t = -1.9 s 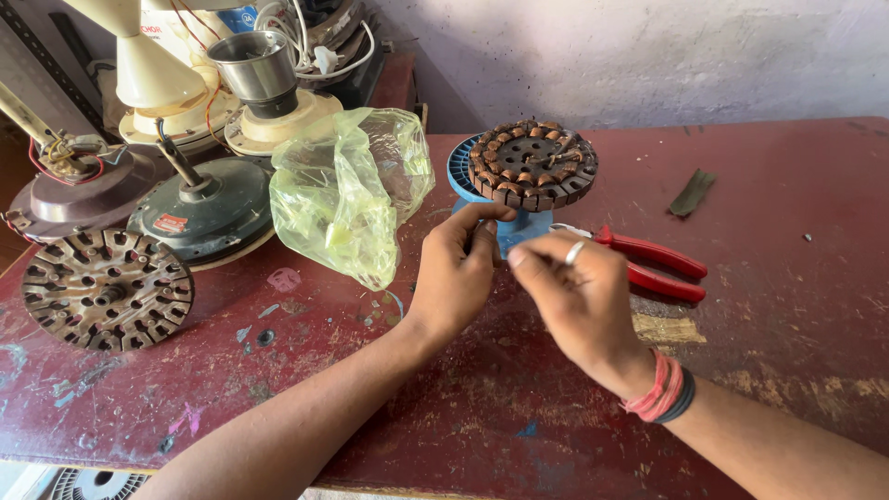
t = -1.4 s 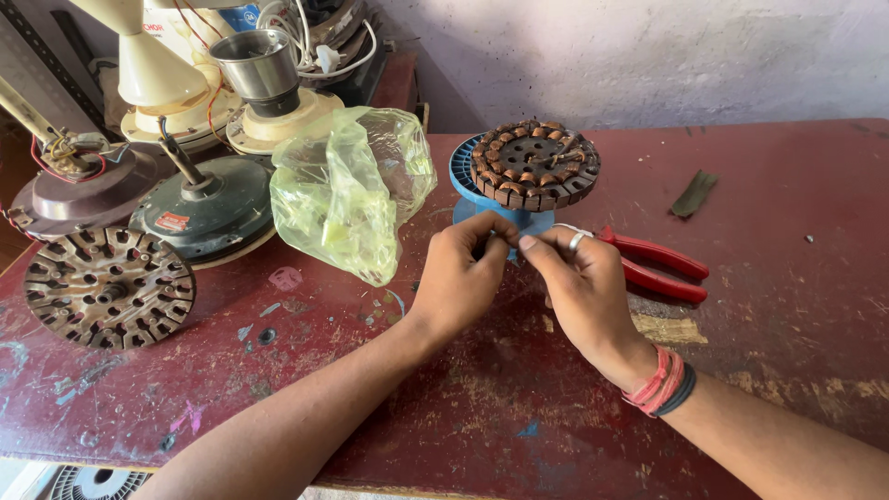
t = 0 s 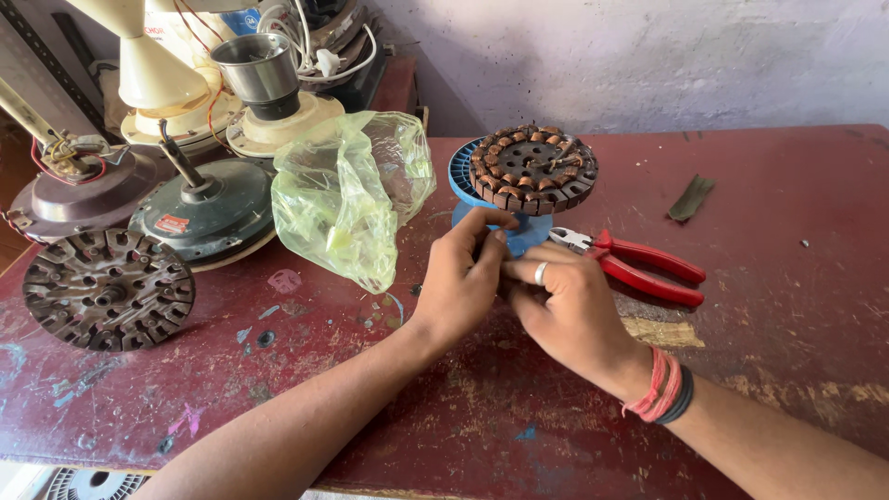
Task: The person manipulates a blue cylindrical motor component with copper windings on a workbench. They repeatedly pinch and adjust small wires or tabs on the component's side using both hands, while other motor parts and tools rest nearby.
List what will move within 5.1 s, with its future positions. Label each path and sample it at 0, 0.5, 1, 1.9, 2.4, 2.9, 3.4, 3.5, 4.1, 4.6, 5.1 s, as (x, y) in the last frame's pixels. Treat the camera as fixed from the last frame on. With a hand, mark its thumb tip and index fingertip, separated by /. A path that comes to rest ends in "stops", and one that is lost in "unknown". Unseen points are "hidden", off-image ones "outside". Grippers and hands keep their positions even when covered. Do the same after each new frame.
thin copper wire bundle: (501, 257) (528, 253) (533, 254) (476, 282) (472, 287) (480, 278) (488, 269) (487, 276) (479, 277) (501, 262) (523, 248)
left hand: (498, 234)/(509, 229) (517, 267)/(536, 257) (513, 273)/(532, 267) (485, 213)/(488, 243) (480, 225)/(490, 239) (497, 216)/(540, 256) (465, 190)/(449, 249) (455, 189)/(439, 250) (490, 231)/(504, 231) (521, 234)/(543, 276) (523, 238)/(519, 279)
right hand: (511, 289)/(496, 271) (540, 240)/(534, 237) (545, 235)/(541, 224) (481, 318)/(476, 301) (473, 328)/(472, 311) (506, 302)/(501, 298) (507, 276)/(503, 273) (500, 284)/(497, 278) (488, 301)/(486, 276) (508, 310)/(518, 304) (536, 243)/(534, 267)

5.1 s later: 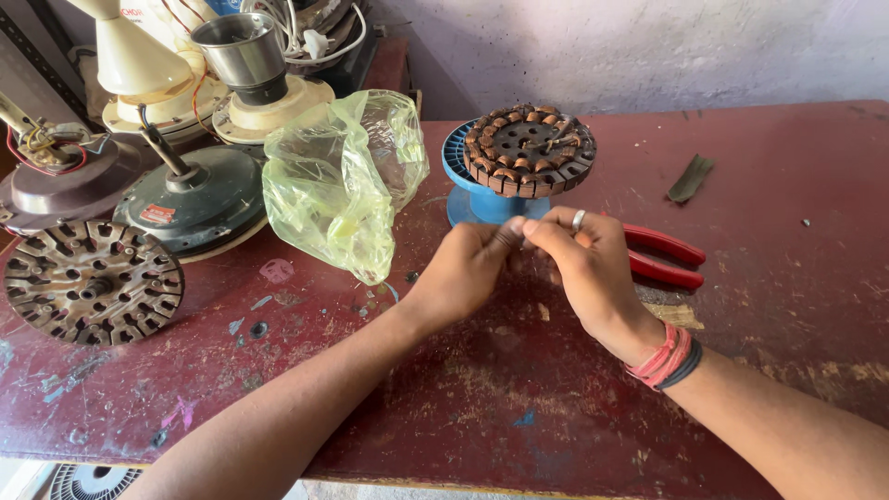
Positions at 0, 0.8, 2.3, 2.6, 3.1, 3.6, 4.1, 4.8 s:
thin copper wire bundle: (520, 233) (536, 244) (532, 230) (513, 241) (497, 232) (518, 234) (501, 226) (493, 241)
left hand: (520, 223)/(516, 265) (521, 265)/(529, 286) (522, 234)/(533, 263) (509, 216)/(521, 244) (482, 205)/(500, 233) (512, 225)/(510, 269) (489, 194)/(493, 227) (449, 185)/(458, 218)
right hand: (532, 227)/(531, 252) (553, 212)/(548, 216) (555, 205)/(544, 216) (509, 250)/(511, 261) (524, 242)/(520, 254) (527, 237)/(519, 250) (517, 248)/(514, 265) (527, 229)/(525, 234)

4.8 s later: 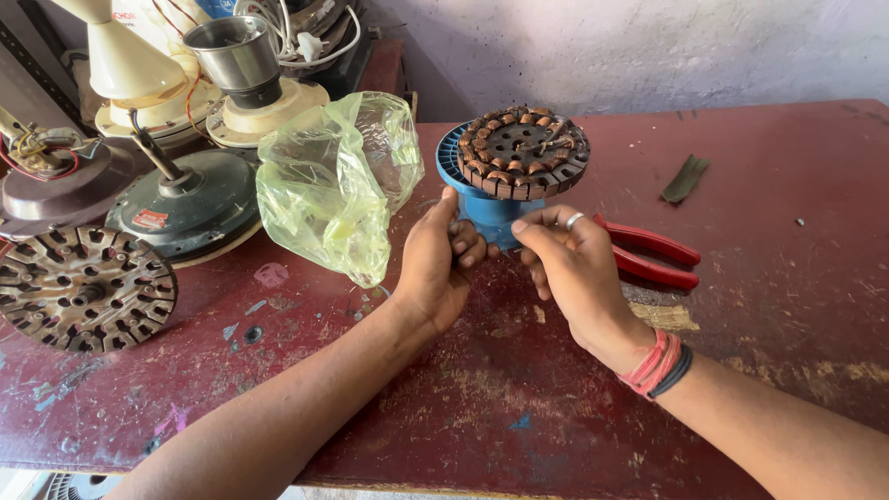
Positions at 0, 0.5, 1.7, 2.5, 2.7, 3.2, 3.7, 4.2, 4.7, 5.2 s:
thin copper wire bundle: (489, 243) (515, 216) (500, 242) (470, 257) (516, 240) (496, 246) (478, 247) (497, 249) (512, 251) (535, 251)
left hand: (444, 186)/(454, 220) (500, 210)/(511, 219) (492, 249)/(464, 264) (473, 240)/(456, 236) (502, 240)/(512, 239) (491, 243)/(481, 267) (456, 231)/(437, 254) (482, 249)/(458, 261) (502, 270)/(487, 279) (505, 299)/(528, 306)
right hand: (523, 231)/(521, 235) (550, 218)/(542, 215) (519, 234)/(508, 243) (558, 214)/(546, 220) (550, 216)/(539, 207) (510, 243)/(490, 236) (494, 260)/(492, 210) (516, 242)/(513, 203) (521, 233)/(532, 256) (565, 208)/(560, 226)

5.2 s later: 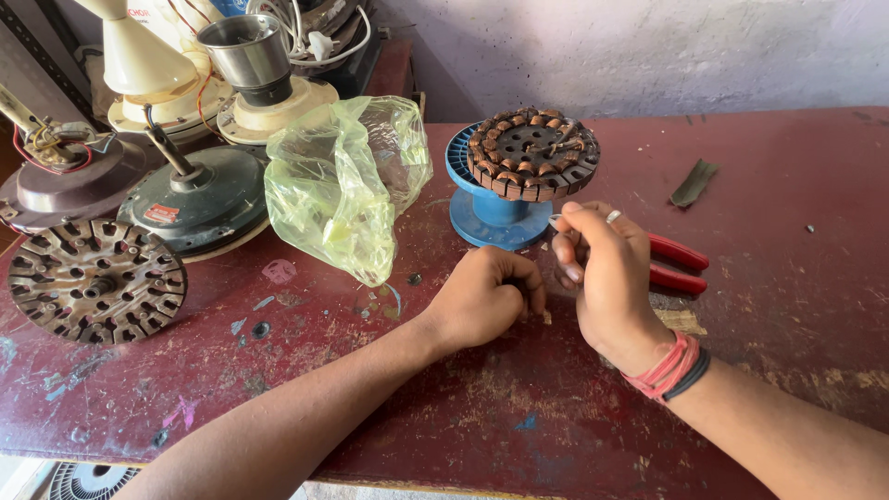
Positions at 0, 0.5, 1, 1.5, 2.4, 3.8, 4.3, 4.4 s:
thin copper wire bundle: (542, 253) (539, 239) (525, 250) (520, 251) (510, 254) (544, 239) stops
left hand: (510, 300)/(533, 308) (506, 291)/(513, 294) (491, 276)/(496, 285) (496, 302)/(514, 309) (481, 275)/(488, 291) (528, 256)/(480, 281) (519, 222)/(533, 254) (537, 239)/(514, 284)
right hand: (572, 211)/(567, 228) (571, 217)/(556, 222) (548, 222)/(529, 222) (518, 233)/(492, 239) (534, 223)/(515, 237) (570, 207)/(556, 204) (582, 195)/(572, 200) (580, 194)/(566, 198)

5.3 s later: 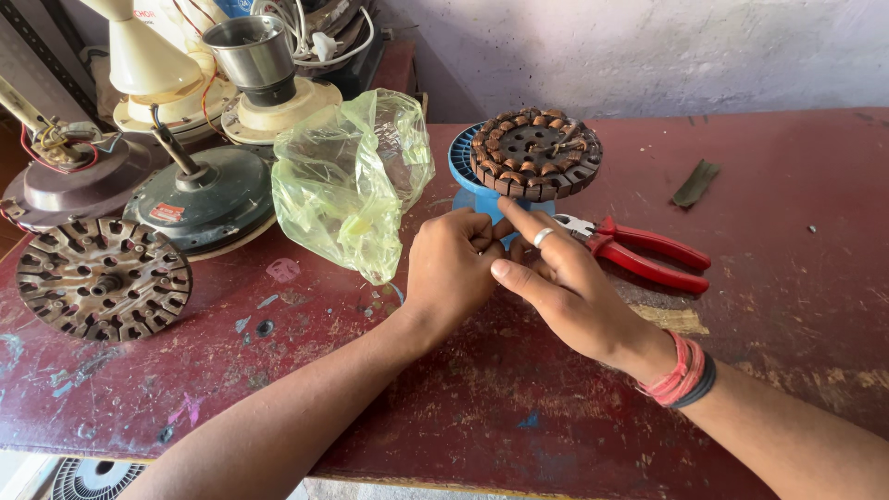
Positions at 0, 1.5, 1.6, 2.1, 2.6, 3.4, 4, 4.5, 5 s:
thin copper wire bundle: (497, 250) (518, 261) (517, 261) (536, 253) (515, 251) (480, 249) (489, 252) (488, 253) (506, 241)
left hand: (502, 250)/(475, 257) (515, 282)/(491, 283) (514, 279)/(491, 283) (526, 303)/(512, 290) (516, 317)/(541, 330) (437, 220)/(430, 215) (475, 182)/(481, 189) (491, 193)/(481, 233) (504, 226)/(512, 256)
right hand: (500, 267)/(503, 200) (518, 224)/(509, 212) (520, 226)/(506, 208) (556, 211)/(546, 221) (519, 238)/(500, 223) (511, 247)/(500, 255) (500, 268)/(507, 289) (494, 278)/(501, 296) (517, 246)/(510, 260)

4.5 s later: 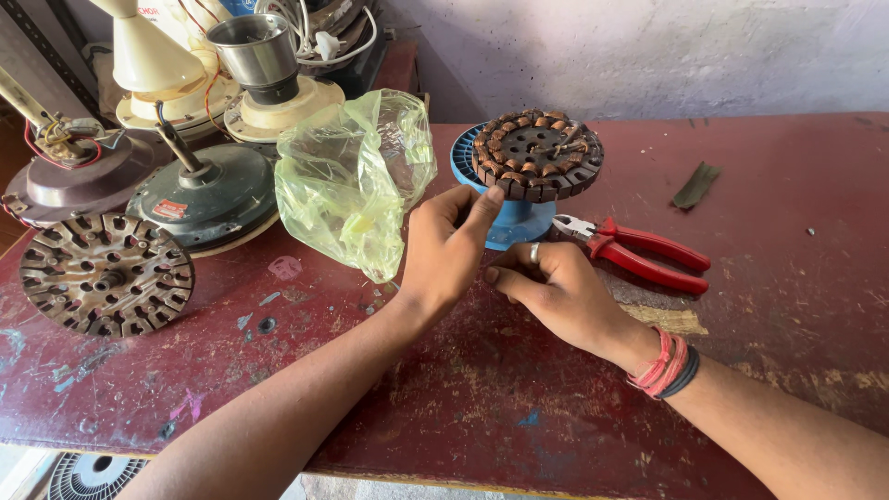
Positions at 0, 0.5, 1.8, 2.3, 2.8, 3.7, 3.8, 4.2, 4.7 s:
thin copper wire bundle: (489, 253) (507, 241) (527, 221) (466, 215) (480, 237) (533, 245) (533, 244) (532, 227) (531, 223)
left hand: (492, 193)/(482, 233) (504, 227)/(512, 256) (518, 215)/(513, 255) (445, 174)/(421, 208) (456, 185)/(475, 208) (523, 248)/(531, 251) (526, 250)/(534, 256) (527, 218)/(520, 257) (520, 223)/(504, 268)
right hand: (494, 277)/(501, 296) (517, 246)/(510, 259) (550, 218)/(540, 215) (507, 256)/(497, 231) (508, 254)/(499, 245) (538, 230)/(537, 226) (538, 227)/(538, 222) (547, 223)/(541, 226) (555, 217)/(547, 213)

